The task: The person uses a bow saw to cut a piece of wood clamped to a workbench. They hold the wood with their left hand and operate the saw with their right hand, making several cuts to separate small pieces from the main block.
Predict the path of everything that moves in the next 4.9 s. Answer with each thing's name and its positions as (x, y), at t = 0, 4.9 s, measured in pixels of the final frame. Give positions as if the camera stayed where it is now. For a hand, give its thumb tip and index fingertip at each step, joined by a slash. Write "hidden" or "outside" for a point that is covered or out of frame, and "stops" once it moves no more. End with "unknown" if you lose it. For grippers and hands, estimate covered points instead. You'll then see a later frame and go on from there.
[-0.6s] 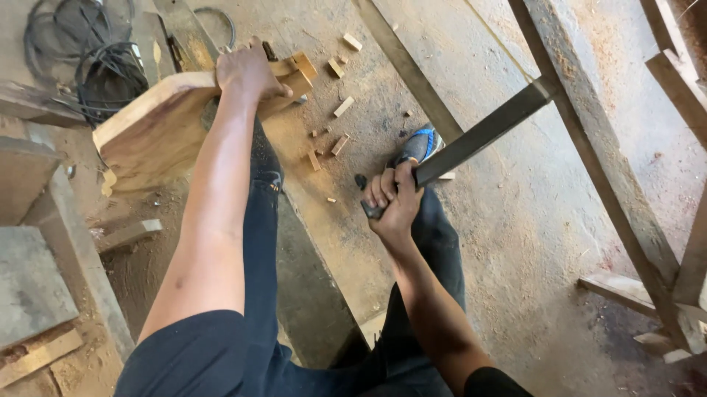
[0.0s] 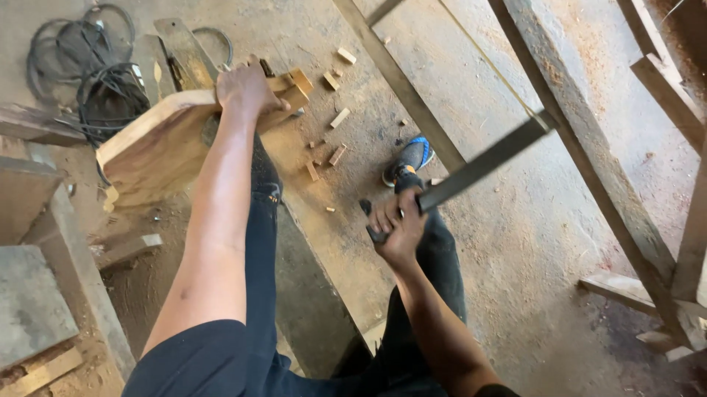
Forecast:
wooden-framed bow saw: (402, 88) (438, 350)

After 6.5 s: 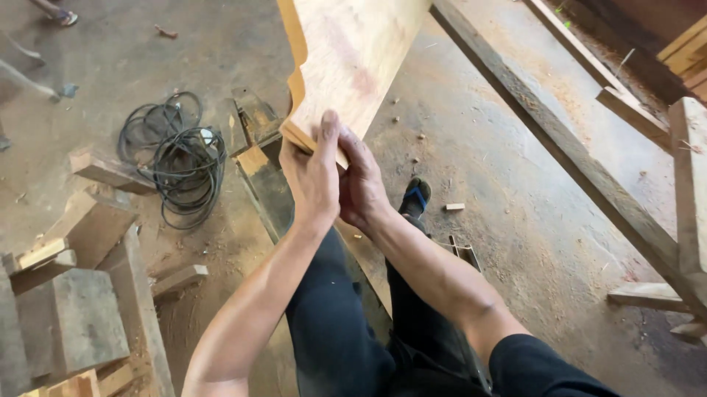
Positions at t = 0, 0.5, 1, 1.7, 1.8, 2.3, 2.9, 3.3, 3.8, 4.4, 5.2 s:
wooden-framed bow saw: (465, 257) (465, 257) (465, 257) (486, 260) (483, 239) (432, 72) (358, 85) (364, 93) (392, 125) (360, 90) (402, 135)
shaped wooden board with scalloped edge: (348, 61) (346, 129) (302, 124) (321, 137) (321, 140) (320, 137) stops
left hand: (344, 109)/(318, 100) (333, 96)/(310, 107) (268, 99)/(252, 85) (288, 120)/(280, 106) (290, 119)/(281, 105) (283, 100)/(268, 93) (280, 106)/(279, 115) (287, 108)/(280, 112) stops
right hand: (338, 126)/(331, 124) (316, 119)/(297, 125) (466, 229)/(471, 213) (504, 314)/(504, 310) (506, 288)/(509, 290) (434, 170)/(432, 194) (367, 152)/(363, 180) (378, 161)/(373, 181) (415, 221)/(414, 243) (371, 159)/(368, 182) (427, 232)/(425, 251)

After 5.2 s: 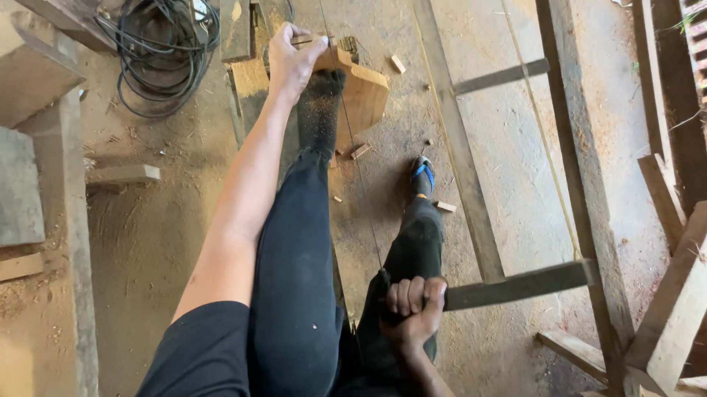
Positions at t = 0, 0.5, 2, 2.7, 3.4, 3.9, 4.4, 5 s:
wooden-framed bow saw: (460, 149) (426, 28) (438, 71) (435, 49) (431, 69) (423, 34) (442, 80) (448, 100)
left hand: (323, 42)/(310, 41) (322, 39)/(309, 41) (317, 62)/(303, 44) stops
right hand: (438, 276)/(426, 296) (399, 118)/(379, 141) (413, 164)/(394, 190) (417, 125)/(401, 151) (425, 163)/(407, 194) (400, 100)/(384, 125) (425, 176)/(399, 202) (429, 210)/(409, 235)

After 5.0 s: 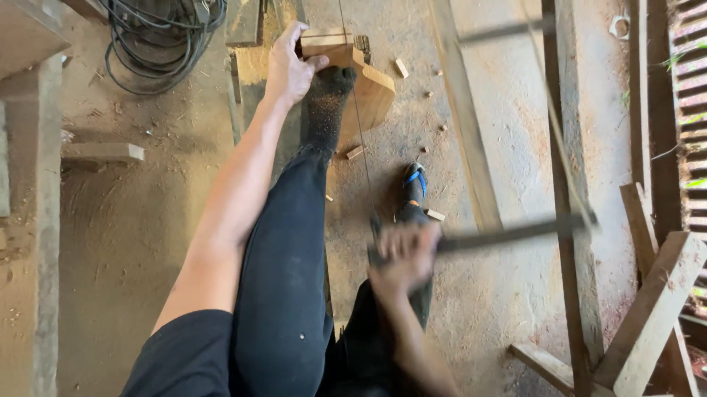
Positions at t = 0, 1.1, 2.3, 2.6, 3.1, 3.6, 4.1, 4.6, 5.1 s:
wooden-framed bow saw: (465, 116) (475, 162) (464, 132) (455, 83) (450, 71) (467, 127) (473, 167) (456, 95) (449, 61)
right hand: (434, 223)/(413, 247) (447, 288)/(428, 313) (436, 248)/(416, 272) (423, 165)/(401, 186) (416, 154)/(400, 173) (437, 236)/(418, 258) (443, 294)/(428, 318) (422, 198)/(405, 218) (417, 145)/(402, 161)

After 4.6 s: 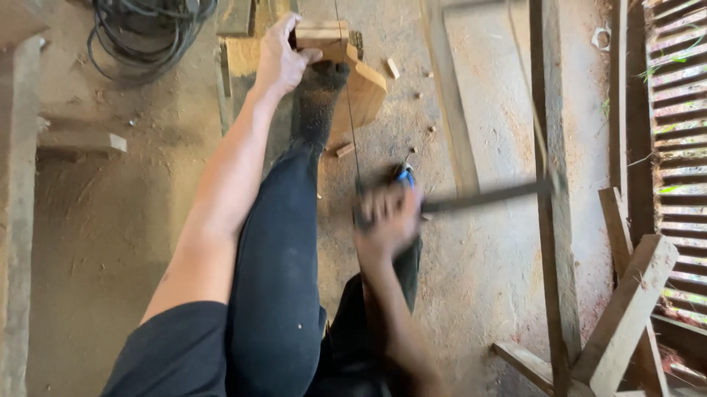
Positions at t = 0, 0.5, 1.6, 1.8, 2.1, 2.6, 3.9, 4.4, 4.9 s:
wooden-framed bow saw: (450, 94) (444, 60) (456, 141) (445, 73) (465, 160) (447, 84) (447, 98) (443, 55) (445, 78)
left hand: (322, 57)/(316, 32) (323, 56)/(317, 33) (324, 54)/(317, 30) (323, 55)/(317, 28) (323, 55)/(307, 18) (323, 52)/(313, 21) (323, 53)/(315, 26) stops
right hand: (414, 196)/(397, 215) (410, 143)/(395, 158) (427, 260)/(409, 283) (416, 158)/(397, 176) (435, 285)/(420, 310) (419, 171)/(402, 190) (419, 193)/(400, 216) (410, 127)/(395, 142) (419, 160)/(404, 173)

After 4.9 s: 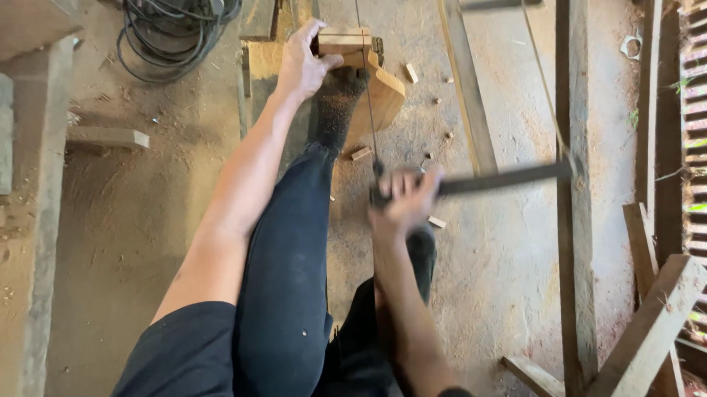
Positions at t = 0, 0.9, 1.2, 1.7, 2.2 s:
wooden-framed bow saw: (467, 86) (471, 101) (473, 132) (474, 163) (468, 70)
right hand: (436, 168)/(420, 181) (432, 192)/(411, 216) (437, 239)/(413, 259) (434, 281)/(420, 300) (426, 159)/(408, 176)

